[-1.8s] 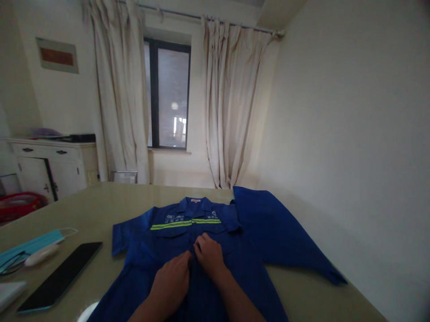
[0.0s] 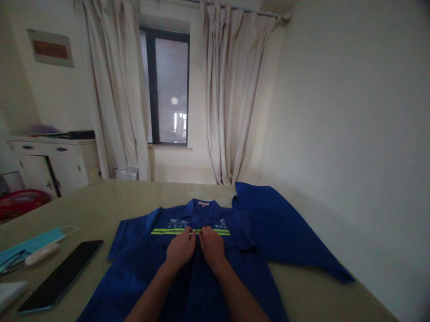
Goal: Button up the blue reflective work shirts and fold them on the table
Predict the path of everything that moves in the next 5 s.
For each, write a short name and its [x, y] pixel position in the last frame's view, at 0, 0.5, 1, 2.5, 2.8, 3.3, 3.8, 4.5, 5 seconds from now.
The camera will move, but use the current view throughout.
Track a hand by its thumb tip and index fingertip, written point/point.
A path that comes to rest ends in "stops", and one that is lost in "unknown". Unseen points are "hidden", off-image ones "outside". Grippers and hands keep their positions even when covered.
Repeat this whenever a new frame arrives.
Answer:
blue work shirt with reflective stripe: [195, 266] [196, 265] [196, 266] [199, 265] [199, 264] [199, 265] [199, 265] [198, 253] [195, 251]
left hand: [192, 235]/[193, 237] [195, 231]/[196, 233] [196, 230]/[198, 231] [196, 234]/[199, 235] [199, 235]/[200, 235] [187, 223]/[190, 225] [207, 260]/[206, 243] [201, 244]/[205, 225] [204, 239]/[206, 231]
right hand: [201, 235]/[200, 237] [200, 236]/[199, 236] [202, 231]/[199, 235] [229, 220]/[228, 217] [228, 220]/[227, 217] [229, 220]/[226, 217] [223, 218]/[223, 214] [205, 280]/[208, 250] [210, 251]/[212, 233]

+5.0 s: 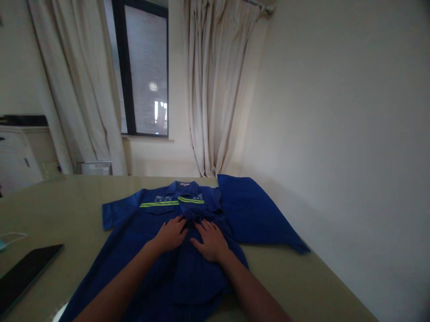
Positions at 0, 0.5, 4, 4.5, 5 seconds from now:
left hand: [185, 230]/[188, 222] [182, 261]/[176, 232] [178, 253]/[182, 236] [186, 292]/[199, 269] [202, 284]/[213, 278]
right hand: [190, 240]/[194, 223] [196, 226]/[197, 218] [251, 211]/[246, 207] [205, 223]/[198, 221] [219, 215]/[213, 213]

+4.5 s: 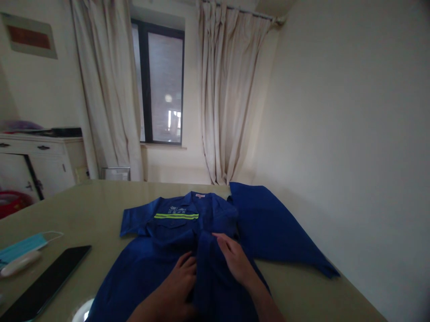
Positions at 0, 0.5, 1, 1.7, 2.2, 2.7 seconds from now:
blue work shirt with reflective stripe: [191, 250] [191, 253] [189, 259] [190, 263] [186, 262] [185, 262]
left hand: [201, 309]/[214, 284] [219, 302]/[230, 296] unknown
right hand: [220, 235]/[213, 232] [234, 227]/[227, 224] [227, 239]/[228, 226] [225, 238]/[221, 235] [223, 245]/[222, 231] [235, 231]/[231, 225]

